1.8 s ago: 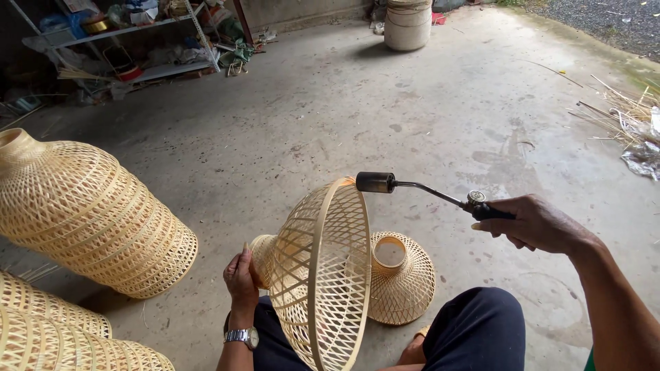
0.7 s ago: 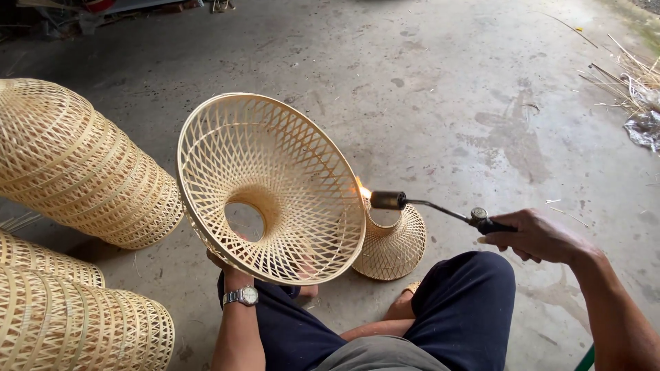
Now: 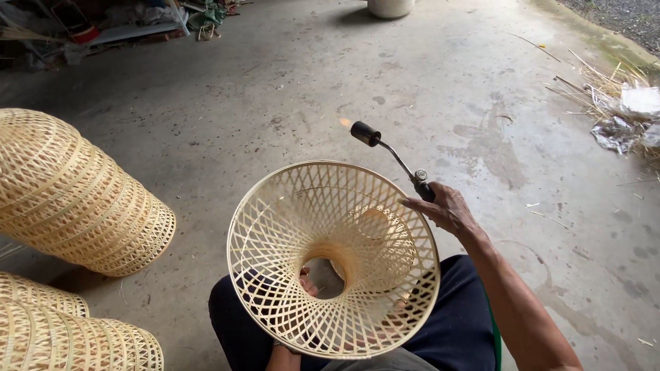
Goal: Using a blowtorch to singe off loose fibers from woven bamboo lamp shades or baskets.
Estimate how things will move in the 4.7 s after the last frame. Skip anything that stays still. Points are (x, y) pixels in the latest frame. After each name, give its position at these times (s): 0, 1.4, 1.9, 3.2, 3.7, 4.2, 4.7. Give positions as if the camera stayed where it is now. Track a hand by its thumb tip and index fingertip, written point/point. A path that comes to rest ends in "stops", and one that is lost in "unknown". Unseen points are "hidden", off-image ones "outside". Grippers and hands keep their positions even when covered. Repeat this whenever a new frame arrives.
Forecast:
gas blowtorch with green hose: (397, 159) (424, 150) (448, 164) (362, 260) (357, 244) (343, 222) (344, 197)
flared woven bamboo lampshade: (332, 260) (363, 238) (291, 189) (322, 174) (309, 158) (315, 171) (340, 199)
left hand: (288, 277)/(305, 267) (306, 284)/(314, 273) (237, 248)/(221, 229) (192, 239)/(187, 222) (200, 236)/(194, 218) (221, 240)/(221, 224) (248, 243)/(250, 231)
right hand: (404, 201)/(427, 205) (426, 200)/(444, 208) (462, 215)/(467, 223) (401, 296)/(410, 292) (392, 282)/(402, 283) (372, 263)/(381, 266) (373, 244)/(382, 248)

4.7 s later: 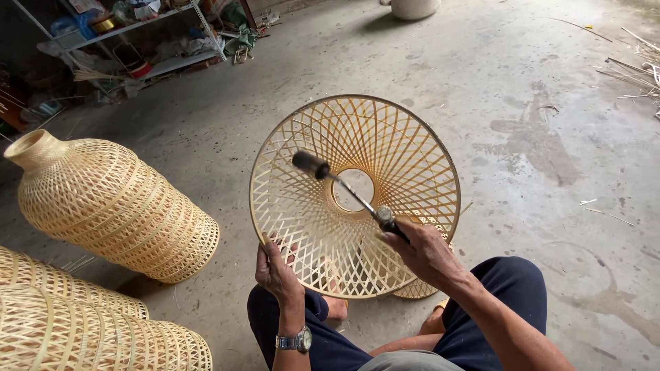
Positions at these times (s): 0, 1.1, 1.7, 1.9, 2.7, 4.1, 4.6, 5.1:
gas blowtorch with green hose: (354, 195) (378, 176) (433, 241) (421, 212) (360, 206) (377, 212) (375, 184) (363, 207)
flared woven bamboo lampshade: (354, 197) (343, 212) (303, 203) (304, 204) (334, 211) (318, 176) (339, 178) (345, 181)
left hand: (267, 243)/(270, 232) (270, 253)/(267, 242) (244, 255)/(234, 245) (247, 254)/(233, 246) (266, 255)/(257, 244) (245, 226)/(228, 215) (260, 224)/(245, 214) (262, 223)/(248, 211)
right hand: (383, 239)/(394, 243) (399, 227)/(401, 227) (455, 284)/(460, 282) (442, 264)/(447, 266) (388, 240)/(398, 243) (406, 247)/(419, 246) (402, 224)/(416, 222) (396, 236)/(412, 237)

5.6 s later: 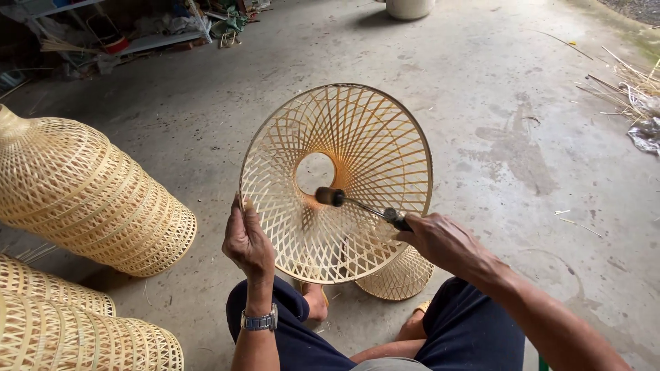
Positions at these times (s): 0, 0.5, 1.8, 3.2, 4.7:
gas blowtorch with green hose: (366, 207) (398, 188) (384, 223) (358, 180) (396, 225)
flared woven bamboo lampshade: (335, 183) (334, 190) (298, 151) (347, 183) (292, 177)
left hand: (249, 206)/(239, 193) (246, 204)/(239, 190) (219, 206)/(204, 193) (258, 215)/(260, 205) (212, 219)/(204, 204)
right hand: (398, 231)/(413, 230) (430, 211)/(447, 205) (422, 246)/(432, 239) (393, 209)/(409, 204) (433, 249)/(440, 248)

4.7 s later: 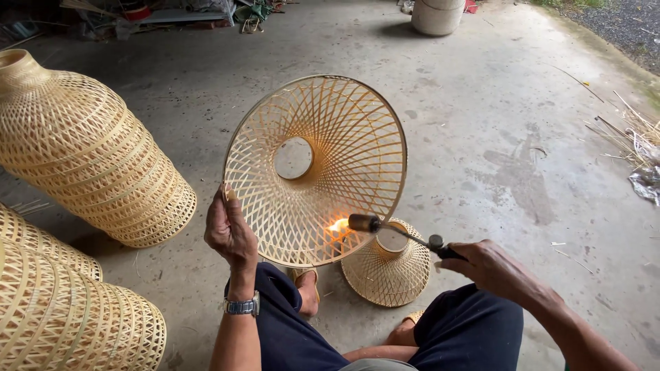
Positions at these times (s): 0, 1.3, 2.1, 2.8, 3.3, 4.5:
gas blowtorch with green hose: (406, 235) (348, 216) (513, 152) (439, 179) (382, 229) (455, 193)
flared woven bamboo lampshade: (315, 171) (355, 186) (363, 176) (333, 227) (337, 221) (298, 164)
left hand: (230, 199)/(225, 184) (262, 198)/(254, 179) (234, 215)/(234, 189) (248, 240)/(251, 225) (237, 268)/(243, 257) (229, 197)/(235, 190)
right hand: (441, 263)/(446, 263) (390, 256)/(394, 250) (483, 214)/(489, 217) (456, 240)/(465, 236) (414, 270)/(428, 267) (479, 254)/(482, 261)

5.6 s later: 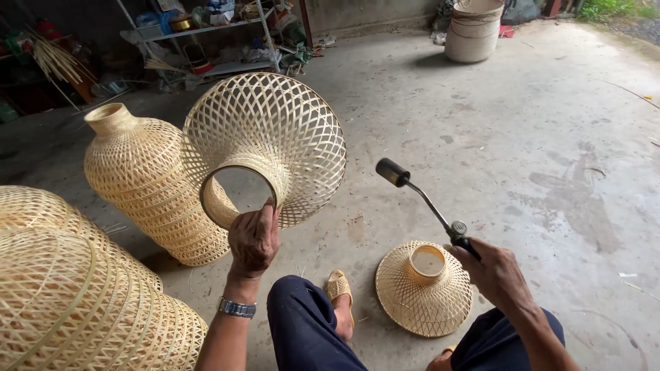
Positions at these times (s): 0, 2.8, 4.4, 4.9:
gas blowtorch with green hose: (429, 204) (467, 213) (342, 255) (351, 239)
flared woven bamboo lampshade: (262, 151) outside hidden hidden
left hand: (276, 207)/(268, 197) outside unknown
right hand: (453, 250)/(455, 247) (497, 260)/(504, 265) (364, 282)/(373, 283) (370, 264)/(381, 267)

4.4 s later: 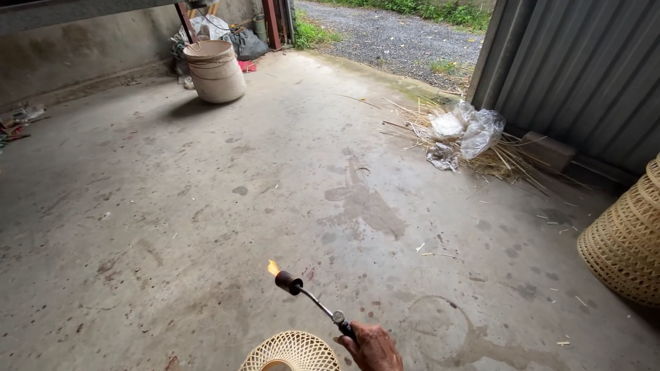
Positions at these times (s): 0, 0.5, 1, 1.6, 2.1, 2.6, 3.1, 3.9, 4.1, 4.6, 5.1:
gas blowtorch with green hose: (316, 301) (327, 281) (378, 272) (377, 231) (381, 230) (388, 230) (406, 214) (406, 229) (414, 230) (428, 241) (442, 231)
flared woven bamboo lampshade: (288, 359) (288, 359) (252, 270) (296, 141) (311, 144) (319, 145) (327, 149) (335, 164) (333, 183) (333, 193) (339, 186)
right hand: (340, 340)/(350, 338) (348, 316)/(361, 319) (398, 306)/(409, 305) (402, 277)/(414, 275) (405, 271)/(410, 270) (409, 270)/(419, 270) (424, 254)/(435, 260) (430, 272)/(432, 278) (434, 275)/(445, 288) (447, 289)/(449, 297) (462, 279)/(465, 294)

